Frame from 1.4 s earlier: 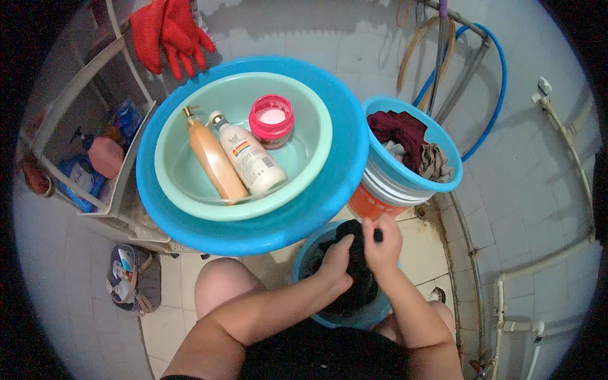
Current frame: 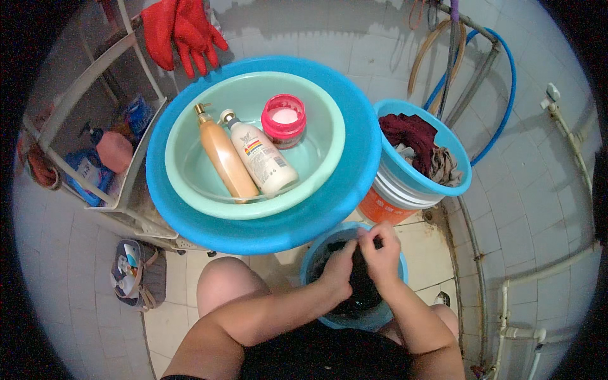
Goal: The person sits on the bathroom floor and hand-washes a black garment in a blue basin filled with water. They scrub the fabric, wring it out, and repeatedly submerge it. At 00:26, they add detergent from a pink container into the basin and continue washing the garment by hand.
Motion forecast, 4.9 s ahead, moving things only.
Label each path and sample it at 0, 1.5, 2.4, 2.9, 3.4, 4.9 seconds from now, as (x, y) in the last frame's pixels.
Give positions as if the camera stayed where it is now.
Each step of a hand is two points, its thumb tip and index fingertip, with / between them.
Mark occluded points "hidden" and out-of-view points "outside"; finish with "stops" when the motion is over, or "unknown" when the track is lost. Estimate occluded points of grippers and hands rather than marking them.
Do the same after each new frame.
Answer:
black garment: (355, 280) (359, 265) (351, 277) (359, 270) (359, 282) (392, 271)
left hand: (353, 237)/(364, 242) (359, 222)/(367, 231) (354, 238)/(367, 238) (351, 223)/(362, 229) (353, 238)/(365, 240) (402, 252)/(403, 256)
right hand: (356, 239)/(366, 241) (386, 223)/(387, 217) (347, 248)/(355, 246) (367, 232)/(368, 219) (357, 241)/(363, 235) (408, 252)/(415, 252)

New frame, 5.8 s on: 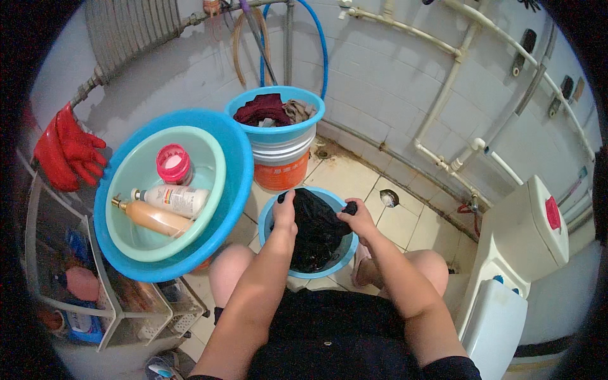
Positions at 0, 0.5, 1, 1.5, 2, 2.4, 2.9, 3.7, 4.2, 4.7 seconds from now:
black garment: (313, 228) (304, 240) (304, 244) (314, 249) (352, 267) (375, 247) (375, 254) (379, 259) (380, 264) (380, 251)
small blue wash basin with water: (309, 233) (307, 232) (305, 233) (312, 238) (352, 262) stops
left hand: (293, 190)/(291, 193) (276, 216)/(265, 221) (284, 219)/(271, 221) (313, 219)/(301, 214) (363, 239)/(355, 234) (381, 204)/(381, 211) (368, 206)/(382, 216) (372, 224)/(388, 236) (391, 241)/(402, 247) (382, 214)/(393, 223)
right hand: (337, 216)/(345, 203) (325, 230)/(338, 219) (334, 233)/(349, 221) (347, 252)/(346, 252) (386, 280)/(382, 280) (422, 246)/(421, 246) (416, 240)/(413, 236) (428, 246)/(431, 233) (394, 238)/(404, 239) (403, 234)/(397, 230)

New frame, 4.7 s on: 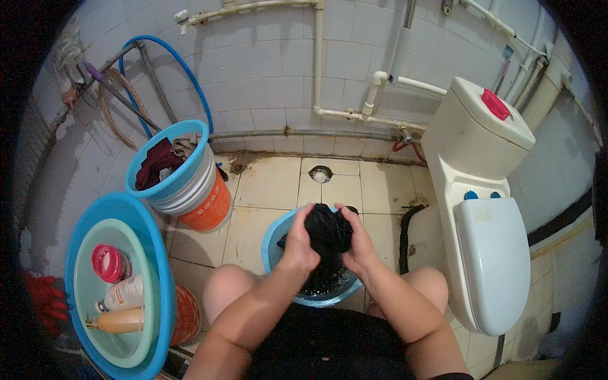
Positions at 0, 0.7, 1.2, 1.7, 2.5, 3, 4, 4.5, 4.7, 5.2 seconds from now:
black garment: (327, 242) (336, 242) (324, 255) (330, 247) (311, 222) (329, 246) (313, 258) (317, 277) (317, 269) (315, 243)
left hand: (309, 205)/(325, 208) (325, 214)/(345, 220) (321, 219)/(331, 228) (316, 213)/(332, 218) (275, 202)/(295, 188) (314, 214)/(328, 211) (289, 250)/(284, 228) (298, 263)/(300, 252) (304, 241)/(299, 238) (308, 210)/(321, 210)
right hand: (341, 213)/(334, 211) (360, 212)/(363, 201) (320, 237)/(330, 235) (336, 210)/(334, 207) (360, 204)/(360, 192) (317, 209)/(329, 212) (333, 241)/(340, 221) (334, 260)/(327, 246) (319, 246)/(321, 241) (300, 239)/(310, 237)

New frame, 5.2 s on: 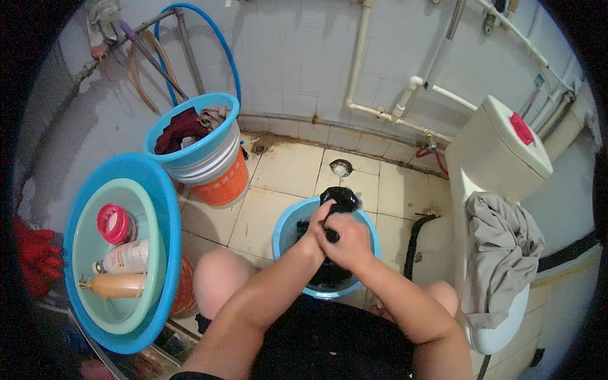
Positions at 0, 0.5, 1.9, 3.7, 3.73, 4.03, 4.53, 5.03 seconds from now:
black garment: (335, 233) (347, 235) (352, 231) (346, 228) (346, 229) (366, 237) (330, 231) (348, 242)
left hand: (333, 200)/(346, 202) (346, 190)/(358, 194) (348, 193)/(358, 195) (328, 202)/(321, 187) (334, 211)/(322, 189) (358, 237)/(362, 203) (322, 176)/(335, 185) (333, 206)/(345, 209)
right hand: (322, 227)/(332, 226) (362, 185)/(363, 187) (366, 187)/(372, 182) (358, 217)/(360, 200) (359, 217)/(361, 199) (380, 221)/(377, 196) (339, 239)/(342, 223) (321, 221)/(328, 221)

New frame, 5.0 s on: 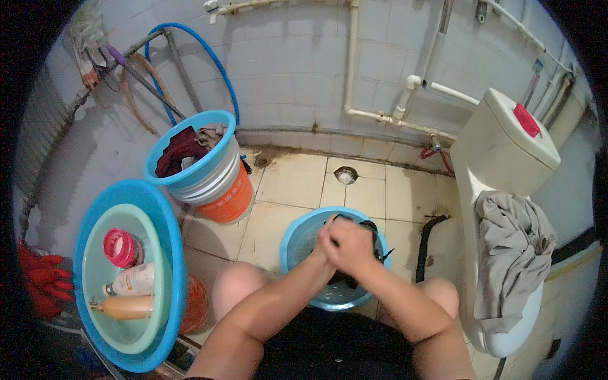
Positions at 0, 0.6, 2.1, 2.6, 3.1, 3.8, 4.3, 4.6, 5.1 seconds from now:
black garment: (351, 255) (368, 243) (339, 233) (350, 266) (353, 253) (344, 245) (337, 233) (352, 223) (336, 245)
left hand: (335, 218)/(347, 220) (355, 243)/(354, 224) (292, 166)/(307, 171) (337, 203)/(347, 218) (351, 207)/(353, 217) (343, 218)/(349, 207) (310, 192)/(318, 189) (305, 188)/(316, 192) (332, 189)/(334, 204)
right hand: (322, 236)/(329, 235) (391, 197)/(386, 196) (358, 224)/(358, 218) (338, 222)/(345, 227) (361, 199)/(369, 208) (360, 224)/(372, 188) (345, 243)/(348, 223) (374, 220)/(382, 190) (316, 262)/(324, 251)

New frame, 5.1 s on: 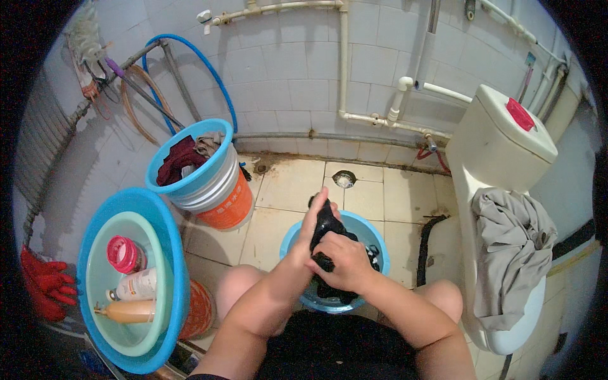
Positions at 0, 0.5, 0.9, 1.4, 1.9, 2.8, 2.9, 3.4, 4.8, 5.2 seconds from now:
black garment: (331, 247) (337, 260) (350, 241) (362, 233) (326, 230) (330, 233) (335, 226) (356, 224) (372, 246) (383, 237)
left hand: (325, 193)/(328, 207) (331, 211)/(332, 221) (341, 212)/(323, 196) (330, 239)/(339, 222) (316, 193)/(323, 186) (294, 194)/(294, 180) (289, 193)/(282, 176) (302, 207)/(312, 181) (356, 270)/(349, 238) (371, 271)/(369, 255)
right hand: (310, 264)/(318, 253) (316, 244)/(325, 238) (380, 185)/(373, 192) (396, 179)/(377, 183) (345, 257)/(345, 235) (364, 233)/(358, 234) (385, 216)/(376, 215) (423, 177)/(419, 170) (402, 215)/(395, 188) (412, 212)/(411, 185)

